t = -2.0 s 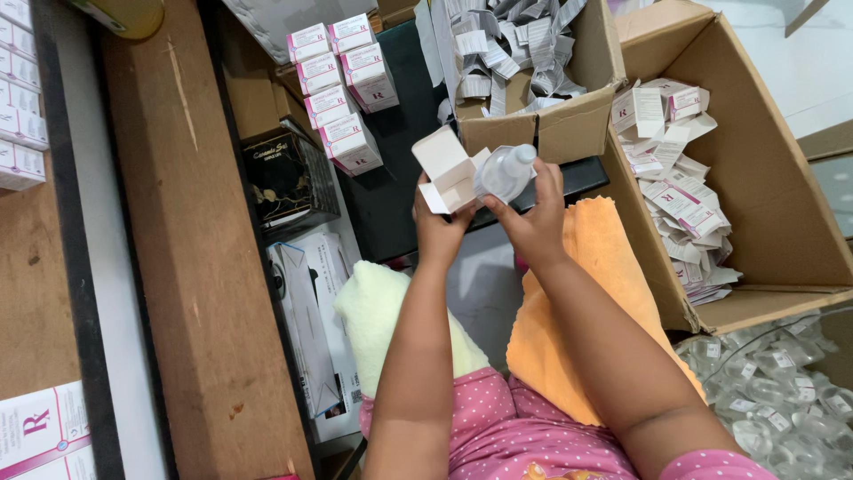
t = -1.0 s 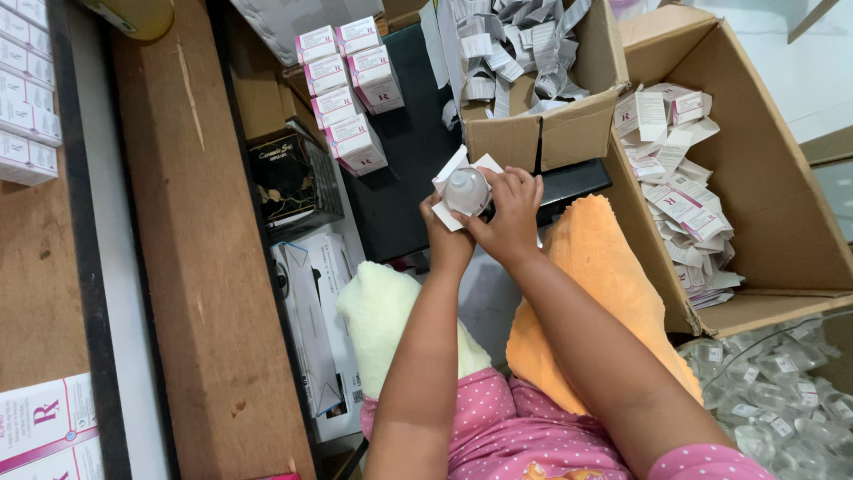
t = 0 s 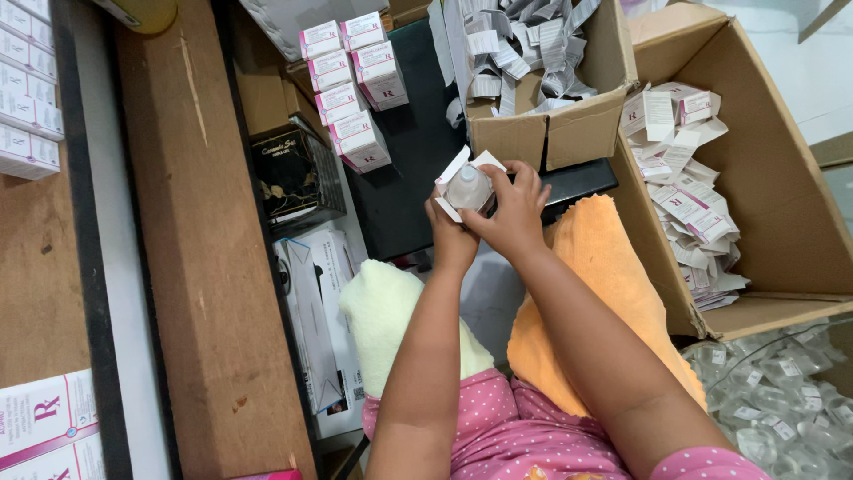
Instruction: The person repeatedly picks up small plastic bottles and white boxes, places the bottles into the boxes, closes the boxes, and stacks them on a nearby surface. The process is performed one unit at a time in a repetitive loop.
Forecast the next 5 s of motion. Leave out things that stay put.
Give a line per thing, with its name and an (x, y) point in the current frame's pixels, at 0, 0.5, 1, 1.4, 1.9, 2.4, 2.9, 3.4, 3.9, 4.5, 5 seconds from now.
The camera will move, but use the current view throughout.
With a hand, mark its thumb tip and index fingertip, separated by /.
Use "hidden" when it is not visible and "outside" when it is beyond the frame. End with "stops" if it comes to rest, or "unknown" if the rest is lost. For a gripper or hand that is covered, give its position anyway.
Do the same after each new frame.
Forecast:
white and pink medicine box: (464, 191) (464, 184) (460, 183) (460, 177) (453, 179) (455, 186) (453, 185) (450, 169) (401, 109) stops
left hand: (480, 211)/(444, 179) (471, 204)/(426, 179) (467, 206)/(420, 185) (460, 206)/(445, 186) (471, 208)/(450, 179) (469, 202)/(428, 182) (473, 212)/(442, 172) (411, 194)/(363, 180) (425, 181)/(384, 171) (415, 171)/(404, 164) (517, 192)/(503, 171)
right hand: (465, 214)/(483, 172) (457, 212)/(480, 165) (457, 206)/(476, 160) (486, 188)/(505, 150) (485, 192)/(484, 151) (467, 197)/(457, 186) (461, 206)/(458, 197) (452, 192)/(448, 178) (404, 129)/(403, 123) (425, 157)/(415, 114) (612, 176)/(620, 160)

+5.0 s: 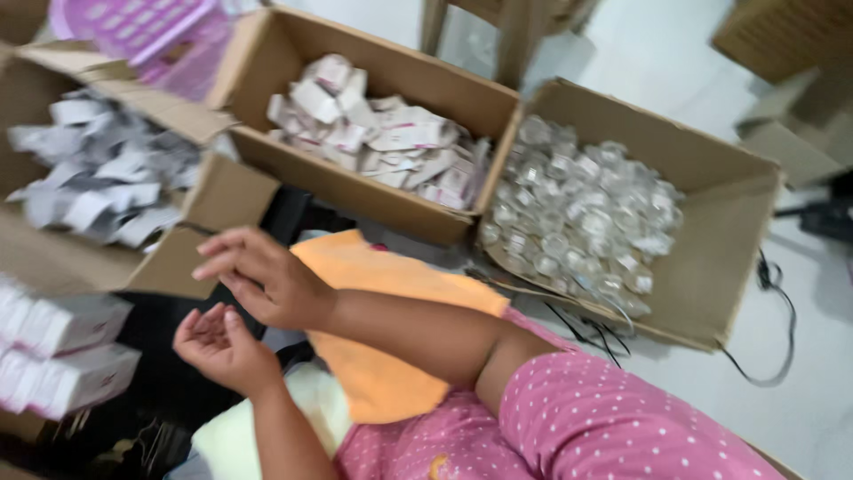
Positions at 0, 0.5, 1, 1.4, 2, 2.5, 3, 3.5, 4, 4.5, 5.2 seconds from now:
small clear plastic bottle: hidden hidden hidden hidden (579, 253) (495, 190) (422, 213) (436, 213) (380, 212) (149, 432) (173, 411)
white and pink medicine box: hidden (419, 130) (419, 130) (419, 130) (419, 130) (419, 130) (419, 130) (421, 132) (428, 54) (101, 350) (167, 341)
left hand: (229, 310)/(196, 311) (439, 181)/(432, 173) (443, 203)/(440, 199) (447, 206)/(443, 202) (455, 208)/(451, 204) (486, 212)/(437, 172) (440, 202)/(416, 199) (457, 205)/(431, 202) (406, 202)/(358, 200) (157, 401)/(127, 446) (176, 386)/(144, 426)
right hand: (228, 278)/(205, 274) (541, 205)/(530, 194) (530, 262)/(538, 249) (509, 260)/(513, 256) (582, 241)/(581, 238) (486, 230)/(487, 211) (435, 163)/(446, 153) (443, 131)/(445, 130) (496, 50)/(498, 57) (162, 232)/(161, 232) (207, 231)/(206, 230)

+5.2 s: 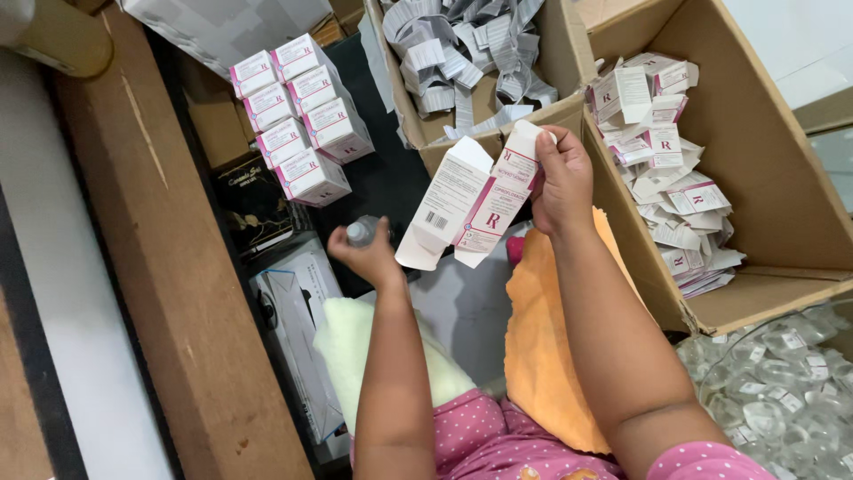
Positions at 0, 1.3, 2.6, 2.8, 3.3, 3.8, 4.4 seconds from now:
white and pink medicine box: (473, 200) (432, 271) (371, 243) (375, 241) (377, 239) (371, 243) (416, 233)
left hand: (382, 220)/(342, 227) (464, 281)/(409, 230) (422, 263)/(349, 227) (426, 265)/(356, 225) (417, 259)/(359, 226) (430, 260)/(356, 230) (451, 259)/(387, 228)
right hand: (546, 135)/(540, 133) (453, 229)/(442, 209) (447, 278)/(432, 220) (433, 273)/(430, 212) (434, 260)/(431, 210) (440, 241)/(451, 208) (429, 260)/(440, 195)

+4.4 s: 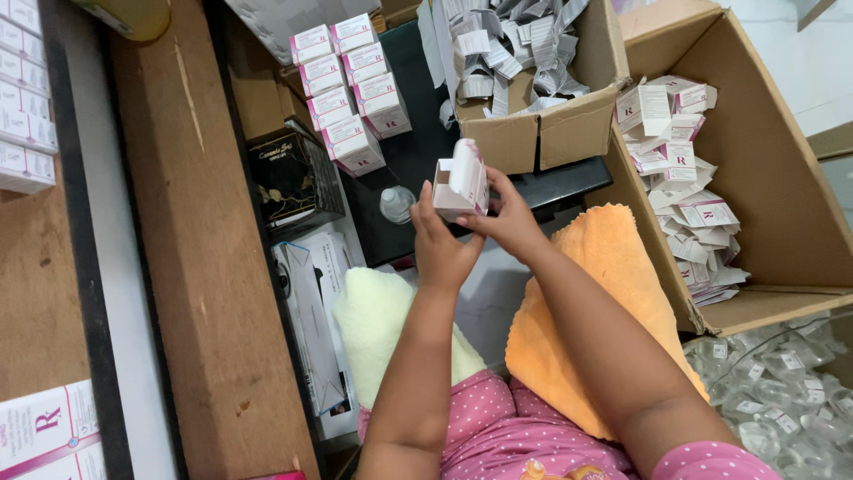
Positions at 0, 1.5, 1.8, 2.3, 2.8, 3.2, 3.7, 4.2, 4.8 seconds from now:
white and pink medicine box: (460, 184) (448, 189) (450, 188) (455, 188) (461, 183) (459, 185) (461, 191) (460, 177) (456, 166)
left hand: (481, 225)/(427, 185) (473, 213)/(418, 176) (483, 208)/(420, 178) (484, 214)/(431, 180) (481, 211)/(436, 171) (478, 213)/(432, 173) (481, 207)/(436, 179) (479, 200)/(428, 165) (454, 213)/(392, 176)
right hand: (461, 224)/(475, 166) (472, 221)/(476, 190) (479, 200)/(482, 171) (492, 188)/(482, 166) (494, 201)/(485, 166) (486, 210)/(471, 163) (482, 210)/(469, 161) (484, 204)/(492, 155) (500, 199)/(521, 138)

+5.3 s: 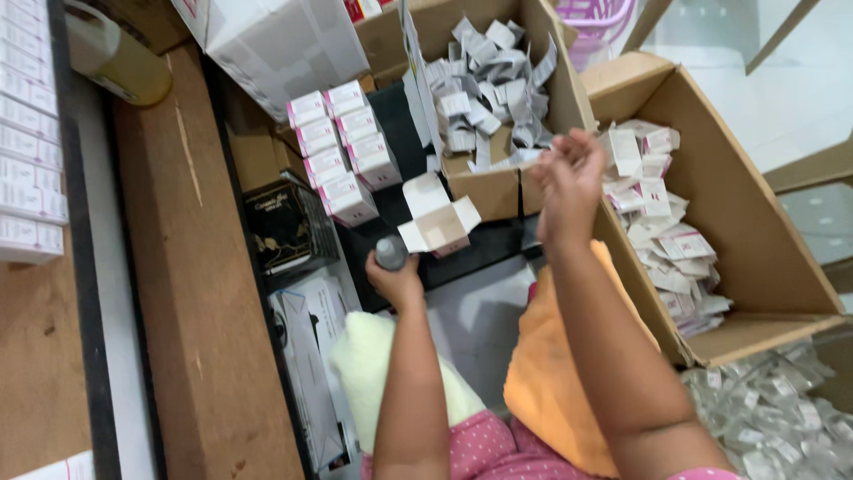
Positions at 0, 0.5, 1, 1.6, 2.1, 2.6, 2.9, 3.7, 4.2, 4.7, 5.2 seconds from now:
small clear plastic bottle: (391, 253) (330, 250) (343, 243) (372, 244) (381, 233) (420, 275) (423, 290) (456, 285) (435, 266) (446, 262) (427, 275)
folded paper leaflet: hidden hidden hidden (506, 110) (564, 48) (496, 206) (461, 243) (422, 279) (415, 275) (421, 277) (429, 290)
left hand: (413, 255)/(375, 255) (335, 255)/(323, 254) (366, 242)/(338, 240) (400, 256)/(349, 239) (408, 249)/(364, 225) (423, 301)/(414, 243) (423, 310)/(424, 262) (421, 303)/(443, 241) (410, 293)/(417, 251) (416, 297)/(420, 244) (402, 290)/(409, 244)
right hand: (551, 161)/(574, 140) (482, 118)/(480, 109) (540, 85)/(550, 75) (494, 125)/(508, 108) (574, 82)/(577, 60) (519, 216)/(497, 222) (483, 233)/(465, 235) (472, 252)/(466, 265) (450, 274)/(449, 248) (448, 279)/(470, 233) (429, 303)/(457, 251)

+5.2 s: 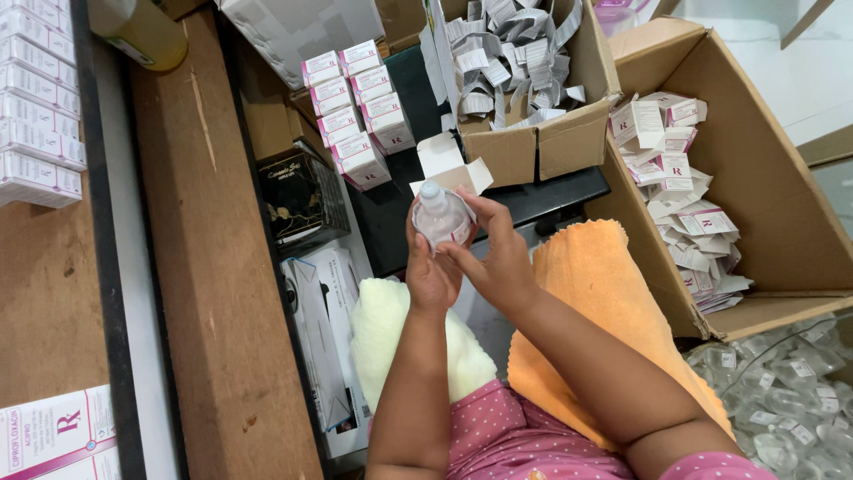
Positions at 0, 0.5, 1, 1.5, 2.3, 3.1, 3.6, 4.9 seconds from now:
small clear plastic bottle: (440, 219) (439, 218) (438, 216) (441, 221) (518, 170) (489, 185) (462, 199) (444, 204)
white and pink medicine box: (452, 172) (452, 172) (452, 172) (452, 172) (452, 172) (442, 188) (449, 194) (439, 202)
folded paper leaflet: (441, 237) (444, 236) (442, 235) (441, 239) (502, 180) (475, 194) hidden hidden
left hand: (415, 236)/(423, 194) (414, 234)/(422, 193) (425, 235)/(406, 195) (427, 243)/(419, 202) (429, 215)/(379, 192) (473, 213)/(429, 177) (472, 227)/(437, 197) (439, 249)/(426, 208)
right hand: (441, 249)/(471, 197) (438, 249)/(465, 198) (431, 261)/(472, 191) (428, 264)/(473, 194) (498, 200)/(545, 155) (475, 210)/(501, 157) (459, 220)/(473, 174) (440, 225)/(449, 182)

